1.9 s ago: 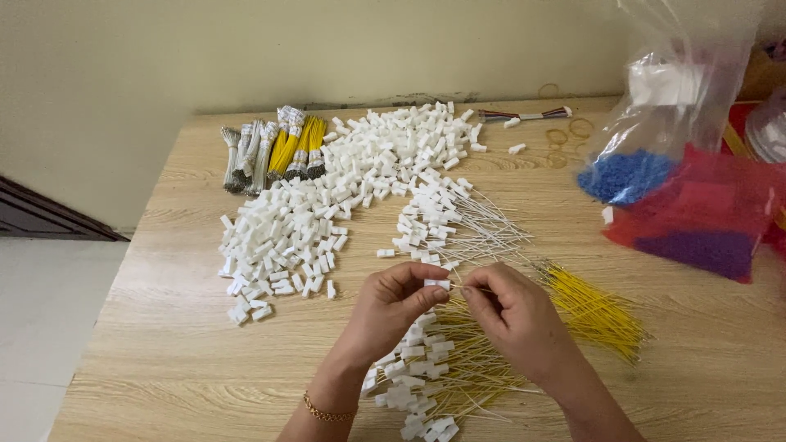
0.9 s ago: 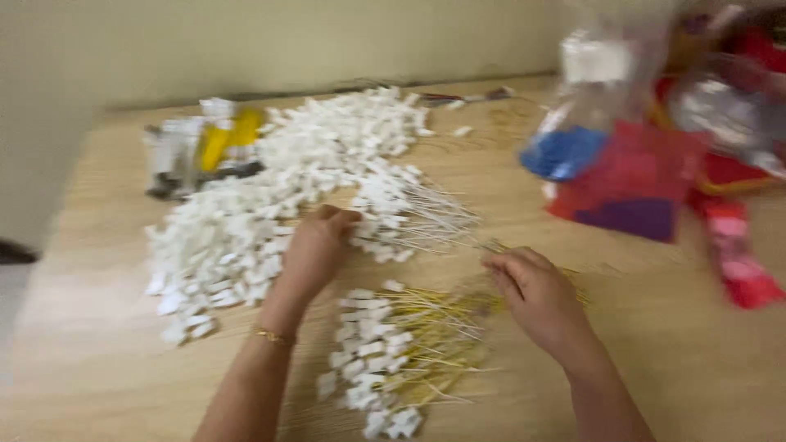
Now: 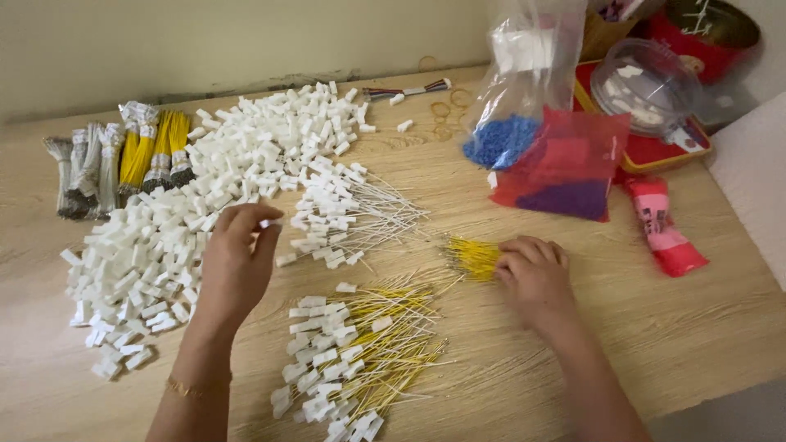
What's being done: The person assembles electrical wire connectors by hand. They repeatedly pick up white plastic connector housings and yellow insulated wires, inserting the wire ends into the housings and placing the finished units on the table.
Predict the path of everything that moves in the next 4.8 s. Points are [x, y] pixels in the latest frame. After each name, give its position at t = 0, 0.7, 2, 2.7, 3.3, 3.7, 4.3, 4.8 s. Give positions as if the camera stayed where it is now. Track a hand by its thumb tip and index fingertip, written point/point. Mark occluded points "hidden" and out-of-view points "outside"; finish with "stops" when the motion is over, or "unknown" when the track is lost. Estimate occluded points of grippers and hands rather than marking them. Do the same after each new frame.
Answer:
white connector housing with white wire: [267, 223] [318, 279] [323, 297] [330, 299] [331, 298] [334, 300] [335, 303] [337, 313]
small bunch of yellow wires: [494, 259] [430, 253] [384, 275] [370, 294] [369, 296] [364, 298] [364, 295] [360, 307]
left hand: [276, 227]/[277, 217] [328, 291]/[329, 274] [314, 299]/[326, 285] [313, 296]/[329, 283] [314, 295]/[328, 282] [321, 299]/[333, 284] [320, 301]/[331, 288] [329, 313]/[337, 303]
right hand: [500, 272]/[503, 264] [424, 266]/[414, 255] [364, 290]/[359, 279] [358, 307]/[360, 293] [358, 308]/[362, 298] [351, 312]/[353, 293] [356, 307]/[357, 297] [347, 315]/[352, 309]

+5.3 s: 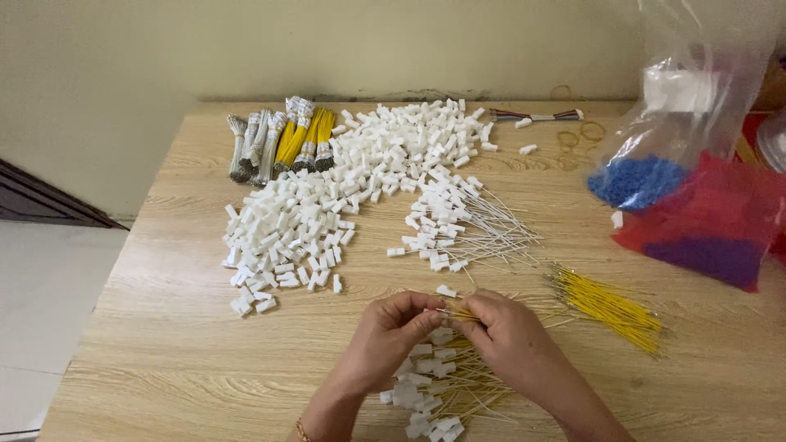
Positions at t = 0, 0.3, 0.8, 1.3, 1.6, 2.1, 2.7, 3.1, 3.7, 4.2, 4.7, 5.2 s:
white connector housing with white wire: hidden hidden hidden hidden [402, 219] [442, 289] [447, 297] [445, 299] [448, 305] [434, 317] hidden hidden
white connector housing with white wire: [395, 252] [395, 252] [395, 252] [395, 252] [395, 252] [395, 252] [395, 252] [395, 252] [395, 252] [395, 252] [388, 271] [427, 303]
small bunch of yellow wires: [463, 314] [472, 298] [492, 282] [506, 282] [514, 285] [493, 288] [486, 294] [478, 297] [472, 301] [455, 311] [482, 294] [481, 294]
left hand: [433, 313]/[439, 305] [401, 235]/[406, 221] [414, 229]/[416, 223] [417, 235]/[416, 229] [403, 224]/[402, 221] [430, 286]/[441, 281] [433, 292]/[442, 286] [434, 294]/[444, 289] [437, 298]/[445, 295] [422, 321]/[427, 311] [391, 273]/[385, 266] [430, 301]/[437, 286]
right hand: [460, 326]/[467, 320] [465, 309]/[460, 305] [485, 290]/[472, 287] [484, 294]/[479, 291] [488, 290]/[480, 281] [475, 299]/[476, 286] [473, 306]/[476, 290] [464, 310]/[459, 296] [463, 310]/[467, 300] [455, 322]/[454, 327] [474, 302]/[471, 295] [465, 304]/[462, 298]

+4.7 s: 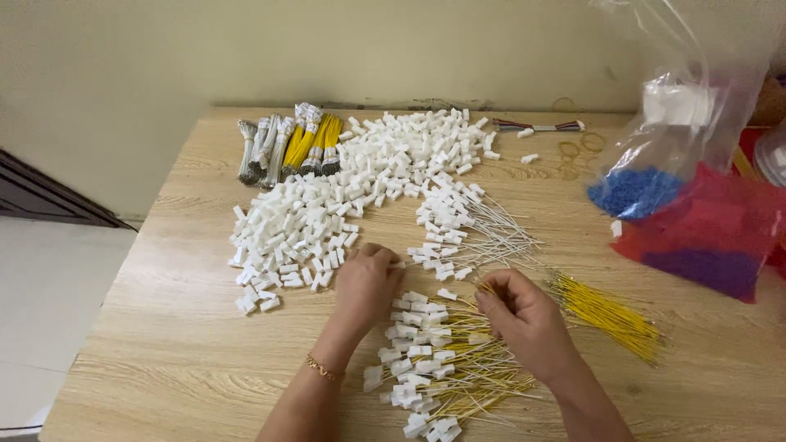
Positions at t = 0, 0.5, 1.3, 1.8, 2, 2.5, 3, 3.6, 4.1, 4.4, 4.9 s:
white connector housing with white wire: [398, 264] [436, 289] [447, 294] [447, 293] [451, 298] [450, 315] hidden hidden hidden hidden hidden
white connector housing with white wire: hidden hidden hidden hidden hidden hidden hidden [426, 234] [459, 280] [466, 281] [468, 289]
small bunch of yellow wires: [489, 291] [488, 290] [485, 296] [485, 296] [482, 297] [467, 309] [521, 273] [520, 281] [497, 292] [502, 288] [501, 294]
left hand: [399, 270]/[393, 263] [437, 296]/[444, 282] [439, 293]/[449, 283] [439, 294]/[447, 284] [442, 296]/[452, 288] [441, 314]/[449, 310] [430, 253]/[433, 242] [431, 240]/[430, 234] [459, 283]/[464, 280] [463, 287]/[469, 284] [465, 289]/[470, 290]
right hand: [480, 299]/[478, 292] [471, 300]/[469, 295] [470, 303]/[472, 295] [472, 302]/[475, 291] [472, 304]/[471, 291] [460, 318]/[464, 318] [514, 284]/[519, 271] [509, 288]/[501, 276] [485, 298]/[487, 293] stops

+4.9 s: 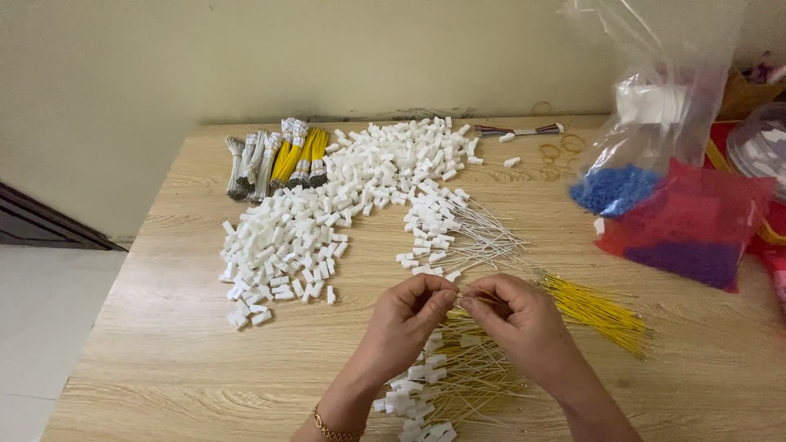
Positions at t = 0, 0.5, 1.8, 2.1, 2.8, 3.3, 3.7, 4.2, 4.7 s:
white connector housing with white wire: hidden hidden hidden hidden hidden [438, 262] [445, 290] [448, 298] [446, 306]
small bunch of yellow wires: [484, 298] [487, 301] [466, 301] [514, 272] [528, 287] [503, 287] [478, 295] [472, 297] [461, 304]
left hand: [449, 295]/[455, 295] [441, 291]/[452, 288] [439, 300]/[446, 298] [423, 301]/[418, 298] [455, 272]/[446, 267] [437, 265]/[438, 261] [437, 282]/[447, 283] [438, 292]/[447, 290] [440, 299]/[446, 300]
right hand: [467, 304]/[467, 299] [472, 305]/[475, 300] [453, 305]/[457, 302] [505, 282]/[497, 277] [514, 296]/[511, 288] [491, 291]/[488, 280] [473, 301]/[472, 291] [470, 306]/[467, 294] [460, 310]/[463, 303]

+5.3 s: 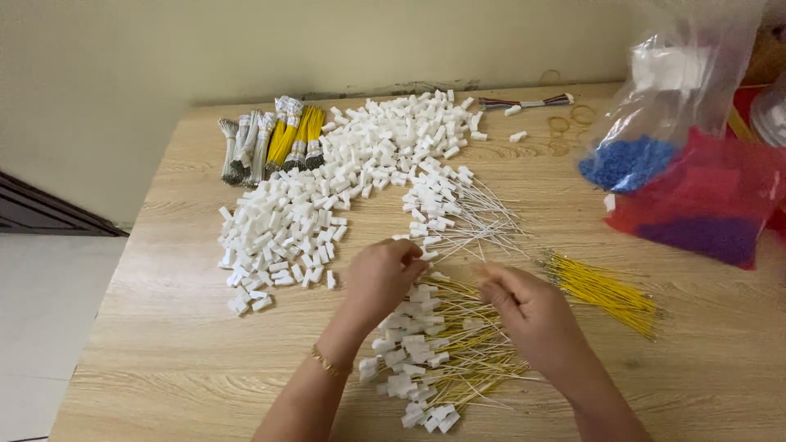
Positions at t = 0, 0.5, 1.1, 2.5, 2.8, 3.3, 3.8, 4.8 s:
white connector housing with white wire: hidden [430, 257] [441, 283] [444, 290] [443, 294] hidden hidden hidden
small bunch of yellow wires: [486, 268] [484, 280] [465, 283] [459, 289] [457, 292] hidden hidden hidden
yellow wire: hidden hidden hidden hidden hidden hidden [570, 284] [509, 275]
left hand: [425, 261]/[416, 256] [420, 262]/[419, 256] [436, 292]/[443, 280] [430, 290]/[438, 282] [431, 295]/[438, 287] [432, 307]/[434, 295] [432, 288]/[428, 278] [428, 257]/[422, 248]
right hand: [484, 286]/[477, 269] [490, 288]/[490, 278] [472, 291]/[470, 281] [461, 297]/[465, 290] [460, 295]/[466, 296] [560, 299]/[567, 292] [570, 304]/[575, 297] [514, 280]/[514, 272]

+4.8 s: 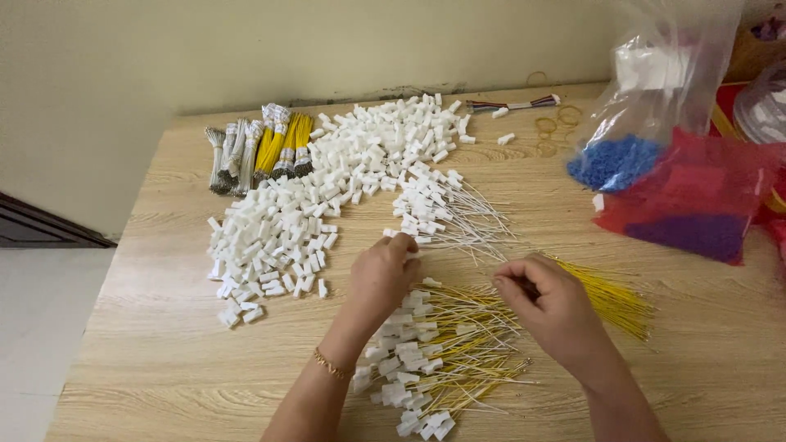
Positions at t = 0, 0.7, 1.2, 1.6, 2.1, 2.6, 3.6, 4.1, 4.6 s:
white connector housing with white wire: [413, 254] [418, 282] [425, 292] [427, 295] hidden hidden hidden hidden hidden
yellow wire: [497, 279] [446, 286] [444, 292] [443, 295] hidden hidden hidden hidden hidden
yellow wire: hidden hidden hidden hidden hidden hidden [540, 247] [484, 267] [457, 283]
left hand: [416, 261]/[411, 252] [408, 285]/[414, 264] [420, 297]/[429, 283] [424, 301]/[431, 286] [413, 303]/[411, 287] [435, 234]/[435, 226] [424, 282]/[425, 269] [428, 285]/[429, 272] [421, 289]/[426, 279]
right hand: [503, 284]/[502, 275] [452, 292]/[455, 284] [448, 299]/[455, 292] [446, 297]/[451, 294] [558, 257]/[557, 251] [574, 272]/[578, 270] [540, 253]/[531, 254] [490, 274]/[484, 267] [462, 293]/[461, 284]

